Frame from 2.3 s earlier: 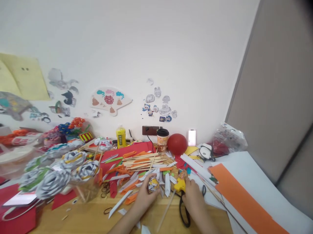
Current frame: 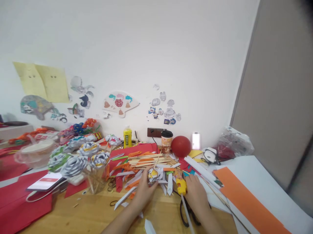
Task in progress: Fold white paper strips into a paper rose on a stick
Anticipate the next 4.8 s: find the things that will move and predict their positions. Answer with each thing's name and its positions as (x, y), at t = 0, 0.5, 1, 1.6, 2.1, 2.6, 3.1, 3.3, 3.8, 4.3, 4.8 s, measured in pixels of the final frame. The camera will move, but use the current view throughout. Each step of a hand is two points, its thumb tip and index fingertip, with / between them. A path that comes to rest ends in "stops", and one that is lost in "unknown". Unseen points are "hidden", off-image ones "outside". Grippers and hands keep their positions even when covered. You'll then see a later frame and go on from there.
small white and yellow paper rose: (153, 175) (160, 185) (161, 187) (162, 188) (160, 189) (159, 190) (159, 192) stops
yellow hot glue gun: (181, 185) (187, 190) stops
left hand: (156, 181)/(154, 167) (162, 192)/(164, 177) (162, 194)/(165, 179) (165, 195)/(167, 181) (165, 191)/(167, 182) (161, 192)/(165, 182) (160, 194)/(165, 184) (160, 196)/(165, 185) (159, 195)/(163, 185) (160, 195)/(164, 185) (160, 197)/(166, 188)
right hand: (189, 184)/(185, 185) (176, 188)/(169, 177) (170, 194)/(163, 182) (173, 195)/(164, 179) (174, 201)/(164, 179) (172, 203)/(161, 182) (171, 201)/(160, 185) (172, 200)/(161, 187) (171, 200)/(161, 188) (170, 198)/(162, 190) (170, 198)/(163, 191)

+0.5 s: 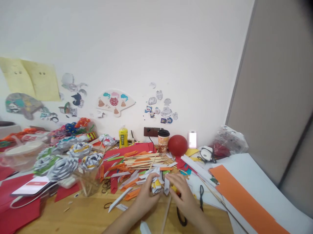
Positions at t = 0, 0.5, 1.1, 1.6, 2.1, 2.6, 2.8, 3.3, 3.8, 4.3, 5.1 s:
small white and yellow paper rose: (156, 185) (157, 187) (158, 189) (156, 190) (155, 191) (155, 193) (155, 194) (154, 192) (154, 194) stops
left hand: (158, 192)/(160, 177) (159, 195)/(161, 179) (161, 195)/(163, 181) (161, 191)/(163, 182) (157, 193)/(161, 182) (156, 195)/(161, 184) (156, 196)/(161, 185) (155, 195)/(160, 185) (156, 196)/(161, 186) (156, 198)/(162, 188) (157, 198)/(163, 189)
right hand: (172, 188)/(165, 176) (166, 194)/(159, 183) (169, 195)/(161, 179) (170, 200)/(160, 179) (168, 203)/(157, 182) (168, 201)/(156, 185) (168, 200)/(157, 187) (167, 200)/(157, 189) (166, 198)/(158, 191) (166, 199)/(159, 191) (167, 200)/(159, 192)

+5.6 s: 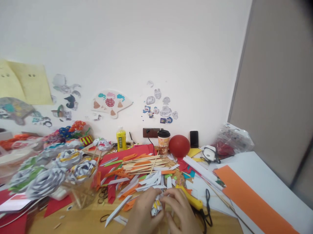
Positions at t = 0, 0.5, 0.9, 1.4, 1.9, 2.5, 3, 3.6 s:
right hand: (171, 213)/(160, 202) (170, 213)/(159, 200) (169, 213)/(159, 201) (169, 211)/(159, 200) (172, 209)/(160, 192) (171, 211)/(159, 194) stops

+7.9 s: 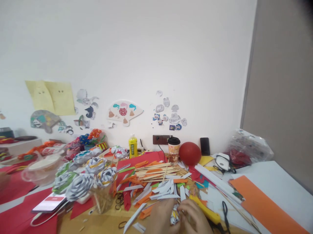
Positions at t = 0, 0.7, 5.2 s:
right hand: (184, 215)/(177, 211) (184, 216)/(176, 212) (202, 145)/(203, 141)

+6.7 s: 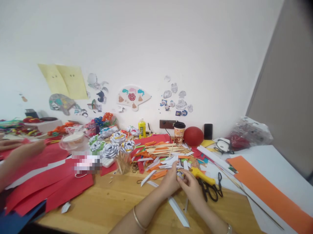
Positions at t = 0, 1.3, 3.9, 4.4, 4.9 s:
left hand: (185, 181)/(180, 162) (181, 176)/(182, 169) (112, 158)/(109, 157) unknown

